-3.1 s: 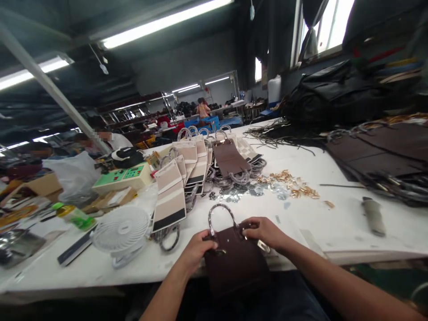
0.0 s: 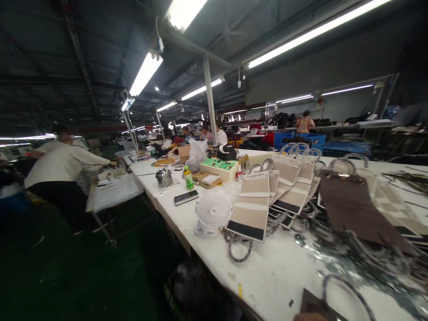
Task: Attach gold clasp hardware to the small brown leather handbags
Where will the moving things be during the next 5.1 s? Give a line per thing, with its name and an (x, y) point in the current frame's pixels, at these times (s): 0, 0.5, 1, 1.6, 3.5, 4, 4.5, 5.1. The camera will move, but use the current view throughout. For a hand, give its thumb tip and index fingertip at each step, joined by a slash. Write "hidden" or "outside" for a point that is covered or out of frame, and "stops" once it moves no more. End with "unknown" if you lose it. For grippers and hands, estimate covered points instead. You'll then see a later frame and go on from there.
gold clasp: hidden hidden hidden (347, 320) hidden hidden hidden outside

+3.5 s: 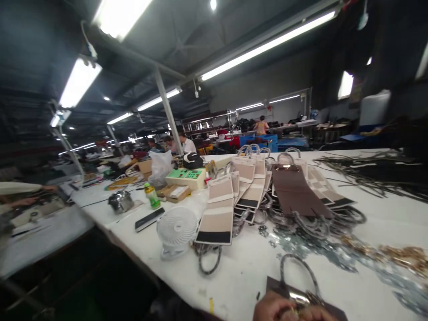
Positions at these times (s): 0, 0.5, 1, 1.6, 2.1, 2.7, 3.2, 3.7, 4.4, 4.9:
gold clasp: hidden hidden hidden (310, 308) (337, 304) (329, 304) (319, 300) (327, 298) (320, 298) (319, 299)

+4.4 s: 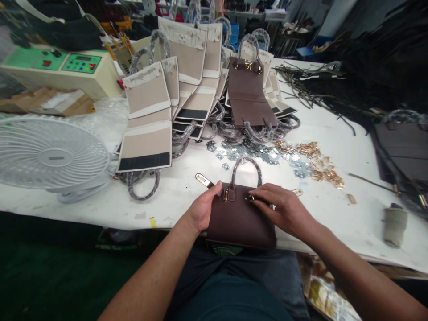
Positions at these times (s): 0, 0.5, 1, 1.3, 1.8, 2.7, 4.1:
left hand: (221, 184)/(239, 191) (222, 184)/(240, 191) (222, 185)/(239, 191) (223, 184)/(240, 191) (225, 188)/(238, 193) (225, 192)/(230, 196) (224, 194)/(232, 198)
right hand: (256, 201)/(248, 194) (256, 202)/(247, 196) (251, 199)/(244, 195) (252, 201)/(244, 195) (251, 202)/(245, 200) (248, 203)/(245, 200) (252, 209)/(249, 194)

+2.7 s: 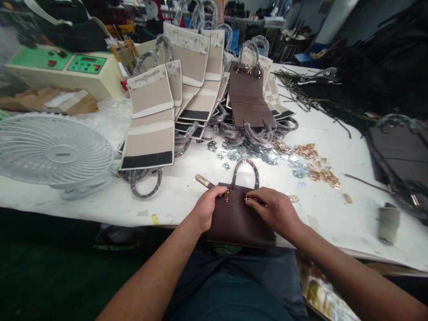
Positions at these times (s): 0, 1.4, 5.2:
small brown leather handbag panel with beige lining: (241, 216) (245, 224) hidden
small brown leather handbag panel with gold clasp: (249, 97) (249, 97) (264, 94)
left hand: (227, 190)/(231, 194) (225, 191)/(233, 196) (258, 41)/(252, 38)

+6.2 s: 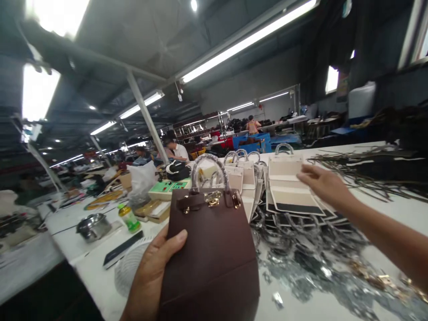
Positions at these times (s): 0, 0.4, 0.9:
small brown leather handbag panel with beige lining: (290, 185) (342, 229) (342, 229)
small brown leather handbag panel with gold clasp: (242, 269) outside hidden
right hand: (300, 172)/(304, 168) outside/(289, 273) unknown

